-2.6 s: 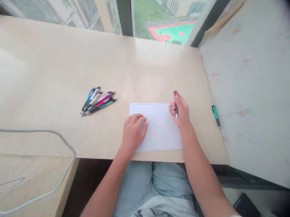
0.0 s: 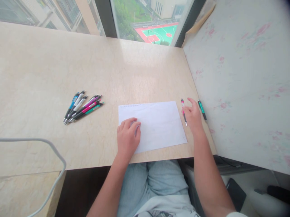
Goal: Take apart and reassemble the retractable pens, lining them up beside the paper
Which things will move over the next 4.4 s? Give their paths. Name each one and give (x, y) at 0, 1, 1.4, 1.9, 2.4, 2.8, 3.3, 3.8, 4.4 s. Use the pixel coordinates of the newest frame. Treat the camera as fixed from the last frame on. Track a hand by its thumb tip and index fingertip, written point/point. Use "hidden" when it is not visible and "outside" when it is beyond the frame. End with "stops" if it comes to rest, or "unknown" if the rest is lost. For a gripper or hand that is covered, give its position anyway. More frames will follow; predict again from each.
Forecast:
pink retractable pen: (184, 112) (201, 110) stops
pink retractable pen (barrel): (88, 108) (88, 108) (88, 108) (88, 108) (88, 109) (87, 110) (137, 114) (138, 118) (140, 118)
left hand: (138, 127)/(140, 125) (138, 127)/(140, 125) (138, 128)/(141, 126) (116, 120)/(119, 114) (86, 115)/(87, 110) (91, 113)/(91, 109) (144, 117)/(142, 115) (143, 119)/(143, 119) (140, 118)/(142, 117)
right hand: (184, 107)/(187, 99) (205, 121)/(205, 118) (183, 124)/(181, 126) (161, 128)/(164, 138) (162, 128)/(163, 136) (163, 128)/(162, 136) (160, 113)/(154, 124) (156, 115)/(156, 126) (159, 113)/(160, 125)

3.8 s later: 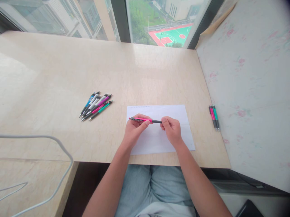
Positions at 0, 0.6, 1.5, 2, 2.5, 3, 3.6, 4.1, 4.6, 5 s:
left hand: (149, 121)/(150, 121) (147, 120)/(149, 119) (145, 119)/(147, 120) (142, 116)/(145, 119) (143, 117)/(146, 119) (145, 118)/(145, 119) (142, 117)/(141, 119) (142, 117)/(140, 119) (143, 117)/(142, 119) (147, 118)/(146, 121)
right hand: (163, 118)/(162, 129) (167, 117)/(167, 129) (162, 120)/(162, 129) (159, 123)/(158, 122) (160, 122)/(158, 126) (161, 120)/(160, 126) (160, 121)/(159, 125) (159, 121)/(159, 126) (161, 121)/(159, 121) (163, 119)/(157, 122)

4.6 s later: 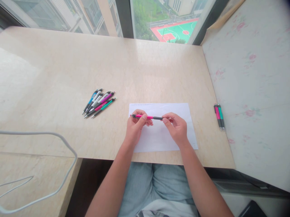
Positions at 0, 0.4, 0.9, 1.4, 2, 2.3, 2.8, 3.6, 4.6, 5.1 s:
pink retractable pen (barrel): (146, 117) (145, 118) (145, 118) (146, 116) (145, 116) (144, 115) (144, 116) (139, 114) (133, 114) (132, 113)
black pen grip section: hidden hidden hidden hidden hidden hidden hidden (161, 117) (165, 116) (175, 120)
left hand: (147, 115)/(145, 117) (150, 116)/(150, 119) (149, 116)/(150, 121) (151, 117)/(152, 117) (149, 118)/(151, 116) (149, 117)/(151, 116) (150, 117)/(151, 117) (147, 116)/(148, 115) (136, 114)/(138, 114) (135, 114)/(137, 113)
right hand: (165, 119)/(163, 120) (167, 117)/(161, 120) (165, 119)/(162, 125) (163, 121)/(163, 116) (163, 118)/(161, 121) (161, 121)/(162, 119) (161, 121)/(162, 122) (164, 120)/(164, 118) (168, 112)/(171, 124) (178, 124)/(177, 122)

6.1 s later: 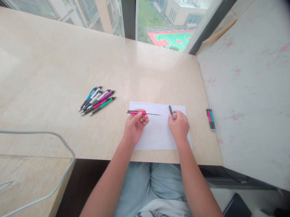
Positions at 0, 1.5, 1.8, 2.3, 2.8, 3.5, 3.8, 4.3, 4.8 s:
pink retractable pen (barrel): (137, 113) (140, 113) (141, 113) (140, 113) (141, 113) (144, 115) (145, 116) (147, 117) (143, 114)
thin ink refill: (154, 115) (157, 117) (157, 118) (157, 118) (157, 118) (158, 118) (160, 119) (162, 122) (161, 118)
left hand: (143, 113)/(144, 112) (147, 113)/(148, 114) (147, 114)/(147, 114) (147, 114)/(147, 114) (147, 114)/(147, 114) (151, 116)/(151, 115) (154, 118)/(155, 117) (156, 121)/(158, 121) (152, 116)/(154, 116)
right hand: (172, 115)/(173, 114) (173, 114)/(174, 115) (172, 114)/(173, 114) (171, 113)/(172, 113) (171, 114)/(173, 113) (165, 119)/(162, 122) (166, 122)/(164, 122) (167, 125)/(165, 125) (173, 122)/(171, 121)

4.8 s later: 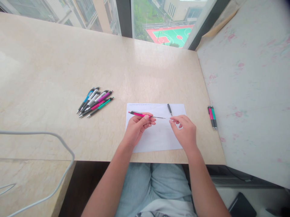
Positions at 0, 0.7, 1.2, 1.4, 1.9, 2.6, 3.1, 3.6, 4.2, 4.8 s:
pink retractable pen (barrel): (140, 115) (140, 115) (144, 116) (140, 114) (137, 113) (138, 113) (142, 114) (144, 118) (146, 118) (144, 117)
thin ink refill: (159, 118) (157, 116) (159, 122) (158, 121) (166, 116) (165, 110) stops
small metal spring: (171, 119) (169, 110) (166, 111) (166, 111) hidden hidden hidden hidden hidden hidden
right hand: (173, 121)/(170, 120) (171, 113)/(170, 112) (165, 124)/(162, 125) (169, 125)/(165, 126) (171, 123)/(170, 123) (170, 120)/(168, 119) (166, 122)/(164, 122) (158, 121)/(153, 120) (158, 123)/(155, 118) (154, 107)/(151, 108)

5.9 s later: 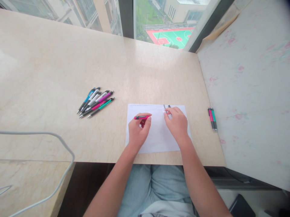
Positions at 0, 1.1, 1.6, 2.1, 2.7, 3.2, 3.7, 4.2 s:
pink retractable pen (barrel): (142, 118) (153, 126) (212, 109) (189, 117) (153, 121) (156, 117) (159, 111) (160, 110)
left hand: (150, 118)/(152, 117) (158, 126)/(163, 119) (155, 123)/(155, 112) (154, 123)/(155, 114) (156, 122)/(155, 122) (152, 118)/(151, 114) (149, 118)/(148, 112) (153, 120)/(153, 121)
right hand: (167, 114)/(164, 112) (162, 121)/(159, 121) (220, 111)/(219, 110) (197, 113)/(197, 114) (160, 124)/(157, 128) (159, 127)/(158, 126) (160, 118)/(160, 119) (166, 122)/(164, 129)

